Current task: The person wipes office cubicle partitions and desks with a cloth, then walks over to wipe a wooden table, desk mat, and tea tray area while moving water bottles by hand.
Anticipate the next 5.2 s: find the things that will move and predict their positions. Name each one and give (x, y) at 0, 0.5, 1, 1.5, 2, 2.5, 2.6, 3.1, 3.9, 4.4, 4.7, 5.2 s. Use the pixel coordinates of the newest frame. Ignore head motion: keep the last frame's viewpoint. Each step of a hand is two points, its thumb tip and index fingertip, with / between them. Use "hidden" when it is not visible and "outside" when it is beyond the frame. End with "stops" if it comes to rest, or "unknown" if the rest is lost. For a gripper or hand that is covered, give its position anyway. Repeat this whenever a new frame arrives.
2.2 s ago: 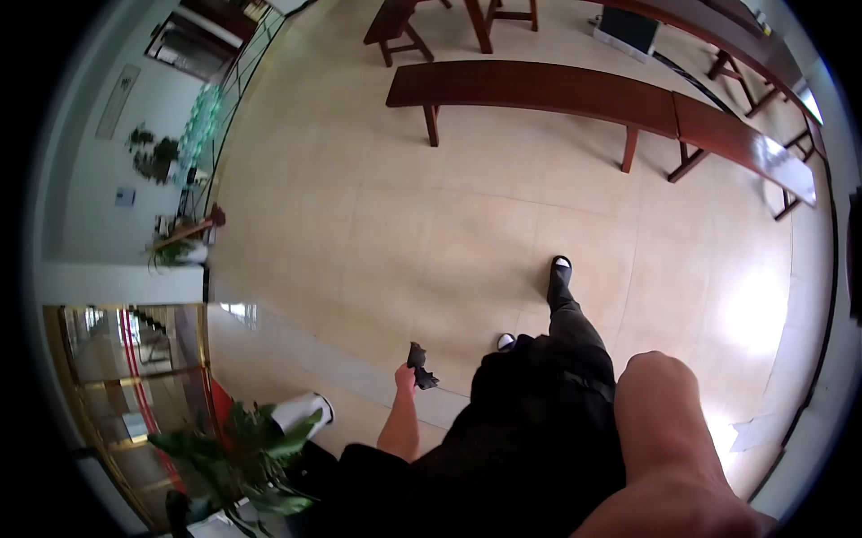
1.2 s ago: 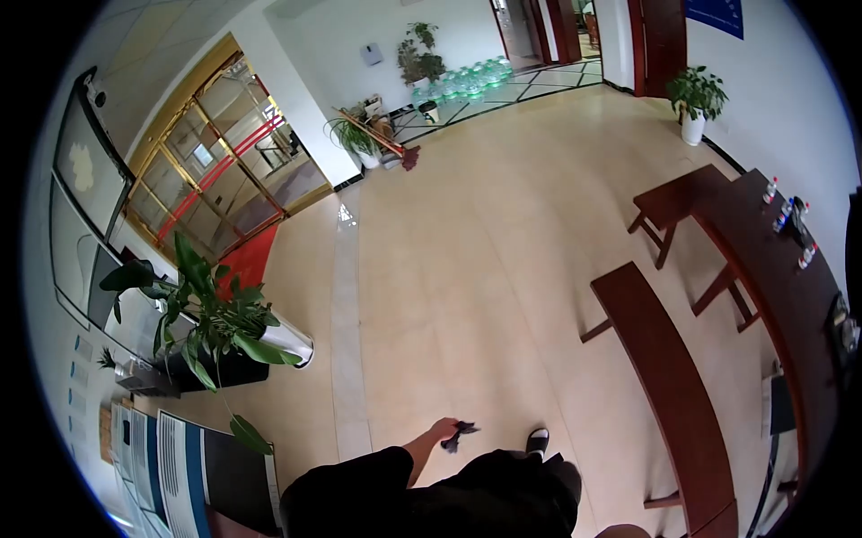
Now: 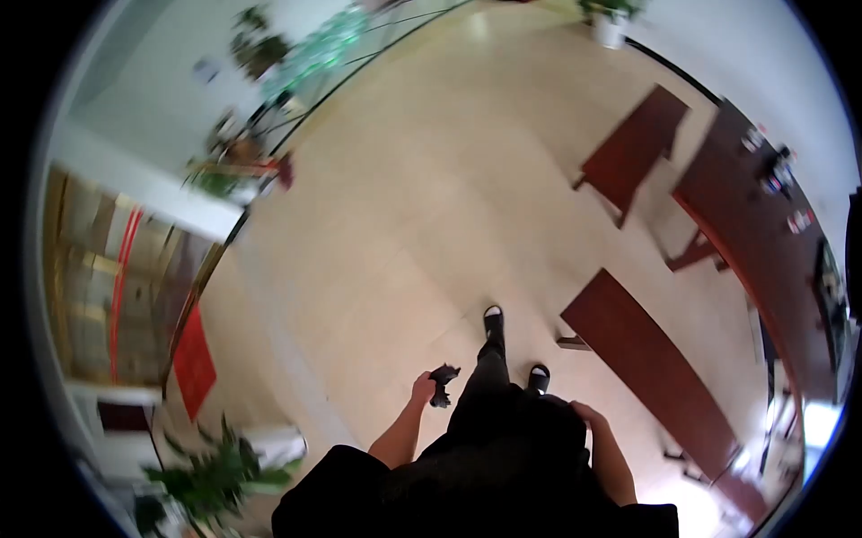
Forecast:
dark gray cleaning cloth: (442, 383) (465, 220) (582, 194) (641, 143) (688, 126) (708, 111) (710, 115) (752, 133) (764, 156) (762, 178) (746, 154) (740, 172)
left hand: (434, 380)/(436, 377) (462, 220)/(467, 218) (577, 181)/(582, 179) (634, 132)/(636, 137) (675, 133)/(681, 135) (702, 112)/(705, 115) (701, 113)/(704, 115) (747, 129)/(744, 127) (754, 137)/(753, 136) (685, 155)/(682, 156) (672, 180)/(670, 182) (685, 161)/(683, 165)
right hand: (567, 406)/(562, 412) (559, 358)/(559, 361) (574, 203)/(569, 204) (658, 152)/(656, 158) (700, 112)/(699, 120) (722, 111)/(716, 113) (727, 118)/(720, 119) (764, 138)/(757, 136) (763, 161)/(760, 154) (761, 173)/(766, 171) (744, 153)/(747, 150) (735, 167)/(733, 164)

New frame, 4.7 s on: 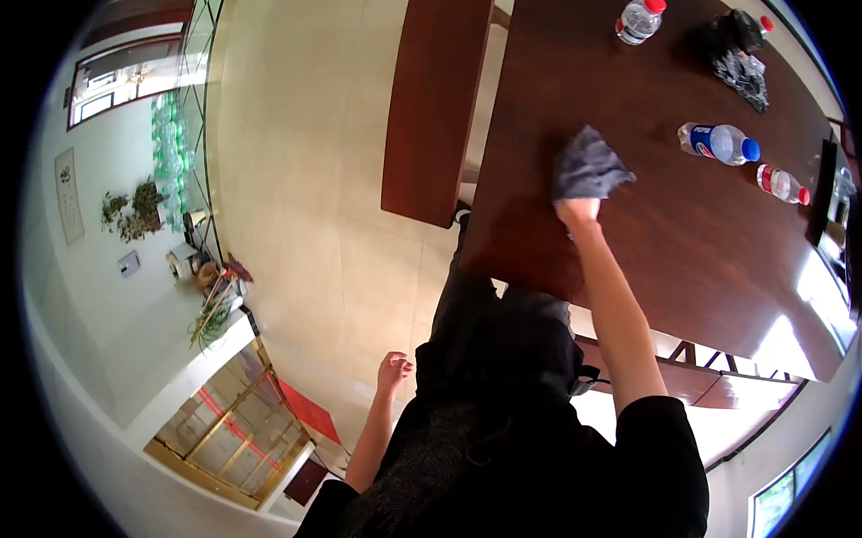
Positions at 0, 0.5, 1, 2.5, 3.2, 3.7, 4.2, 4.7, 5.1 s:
dark gray cleaning cloth: (589, 168) (565, 234) (641, 263) (679, 298) (604, 284) (484, 271) (357, 209) (295, 155) (272, 115)
left hand: (405, 358)/(407, 355) (411, 324)/(416, 318) (413, 331)/(418, 325) (432, 302)/(438, 296) (399, 319)/(403, 314) (323, 334)/(327, 332) (306, 289)/(313, 288) (237, 209)/(242, 208) (219, 141)/(223, 143)
right hand: (581, 166)/(594, 148) (547, 236)/(545, 218) (637, 246)/(659, 239) (677, 282)/(684, 283) (609, 289)/(608, 290) (478, 258)/(474, 258) (357, 211)/(358, 208) (295, 153)/(299, 153) (269, 109)/(278, 109)

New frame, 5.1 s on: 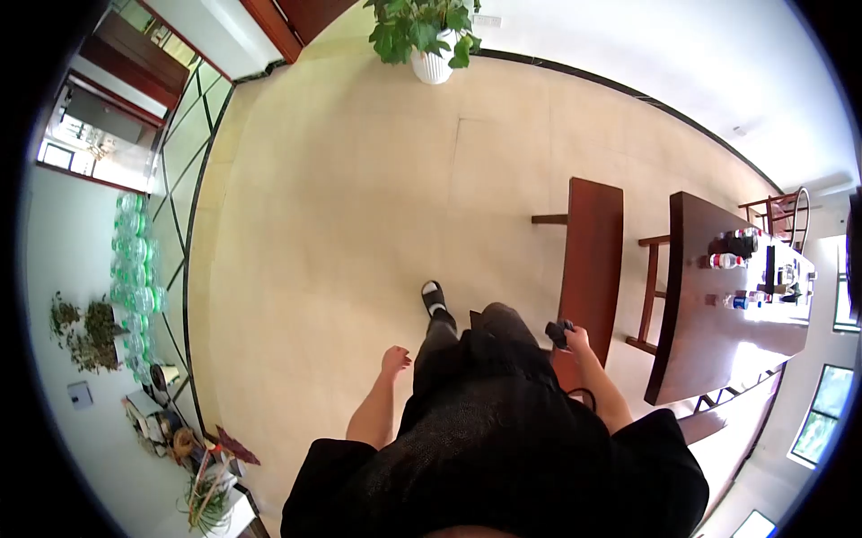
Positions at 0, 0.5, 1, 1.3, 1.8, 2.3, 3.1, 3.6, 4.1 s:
dark gray cleaning cloth: (559, 334) (550, 291) (610, 185) (614, 184) (644, 156) (714, 167) (722, 164) (769, 205) (800, 197)
left hand: (405, 349)/(409, 351) (431, 222)/(431, 223) (525, 118)/(531, 114) (578, 68)/(583, 70) (627, 66)/(625, 69) (705, 88)/(706, 92) (750, 124)/(749, 127) (779, 151)/(779, 156) (803, 193)/(801, 201)
right hand: (563, 329)/(562, 328) (556, 293)/(556, 297) (612, 196)/(610, 201) (619, 186)/(615, 189) (645, 161)/(641, 166) (717, 169)/(714, 174) (726, 169)/(722, 171) (771, 208)/(769, 210) (799, 199)/(797, 200)

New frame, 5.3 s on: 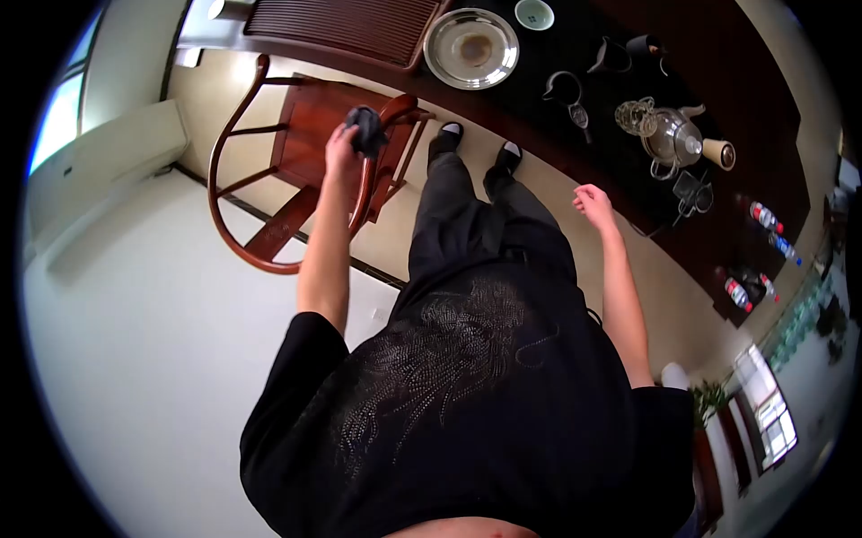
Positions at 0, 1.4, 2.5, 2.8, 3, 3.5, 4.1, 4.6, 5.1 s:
dark gray cleaning cloth: (365, 130) (503, 124) (631, 213) (636, 218) (633, 186) (641, 189) (642, 170) (632, 159) (613, 157)
left hand: (355, 126)/(356, 120) (508, 124)/(496, 107) (635, 213)/(630, 195) (638, 215)/(639, 201) (632, 191)/(632, 175) (653, 185)/(645, 173) (643, 180)/(637, 165) (634, 168)/(631, 150) (623, 154)/(619, 137)
right hand: (578, 192)/(574, 194) (526, 324)/(522, 321) (621, 349)/(616, 344) (643, 328)/(639, 323) (657, 318)/(653, 314) stops

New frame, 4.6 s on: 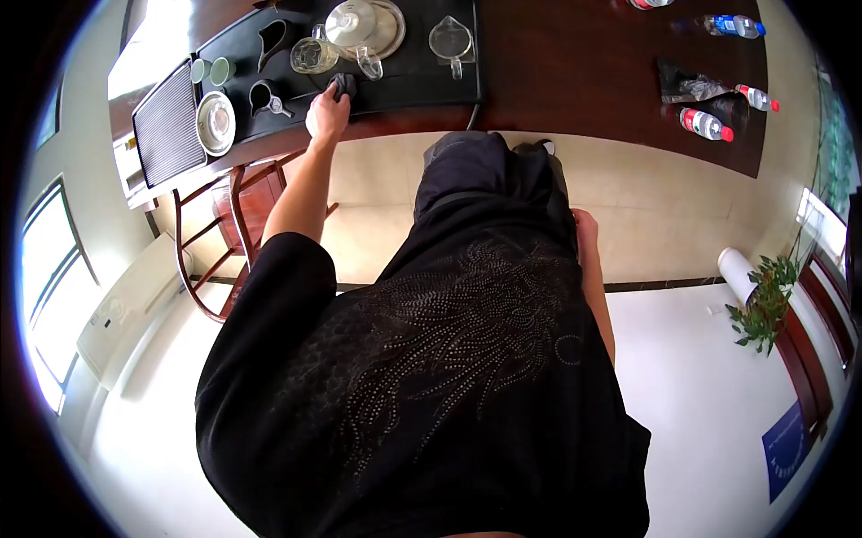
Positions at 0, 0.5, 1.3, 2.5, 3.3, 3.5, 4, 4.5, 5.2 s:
dark gray cleaning cloth: (343, 87) (336, 100) (335, 99) (418, 91) (439, 87) (450, 99) (459, 115) (376, 118) (416, 115)
left hand: (347, 94)/(341, 81) (336, 92)/(333, 78) (337, 89)/(335, 79) (420, 85)/(404, 68) (440, 96)/(431, 72) (450, 112)/(447, 89) (449, 123)/(451, 99) (371, 116)/(368, 102) (406, 119)/(405, 98)
right hand: (573, 209)/(569, 208) (569, 212)/(565, 211) (562, 224)/(558, 223) (559, 223)/(555, 222) (557, 220)/(554, 221) (558, 221)/(555, 222) (560, 218)/(556, 219) (561, 214)/(557, 215) (556, 212)/(552, 212)

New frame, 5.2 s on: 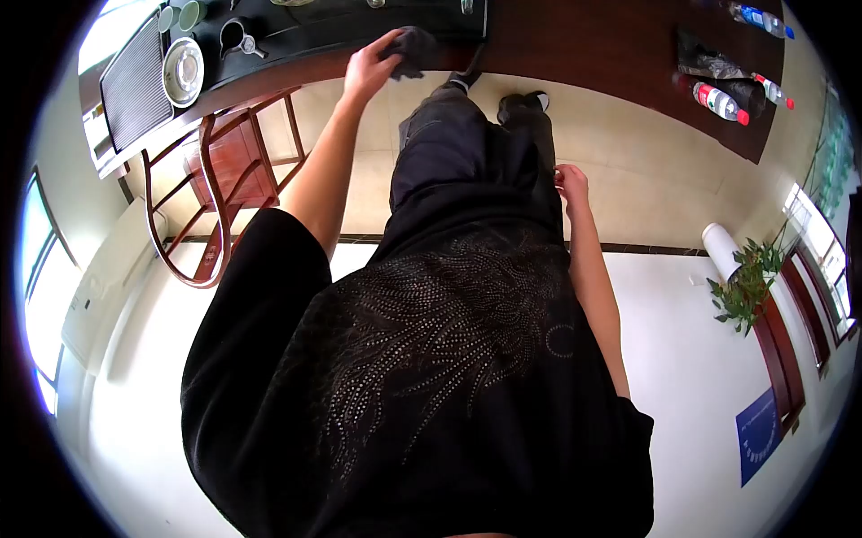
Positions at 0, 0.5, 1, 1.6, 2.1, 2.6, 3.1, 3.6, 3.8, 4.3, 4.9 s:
dark gray cleaning cloth: (411, 50) (372, 34) (432, 31) (450, 29) (285, 60) (315, 54) (254, 71) (309, 51) (294, 47) (290, 70) (293, 54)
left hand: (399, 55)/(400, 31) (390, 49)/(347, 28) (421, 52)/(402, 8) (440, 56)/(428, 9) (292, 75)/(263, 56) (315, 72)/(293, 45) (249, 80)/(234, 68) (312, 71)/(287, 44) (294, 63)/(265, 38) (297, 59)/(278, 35) (298, 74)/(275, 48)
right hand: (559, 167)/(554, 166) (558, 166)/(553, 166) (562, 168)/(556, 166) (563, 170)/(557, 168) (562, 168)/(555, 165) (552, 154)/(545, 153) (555, 158)/(548, 155) (545, 150)/(539, 150) stops

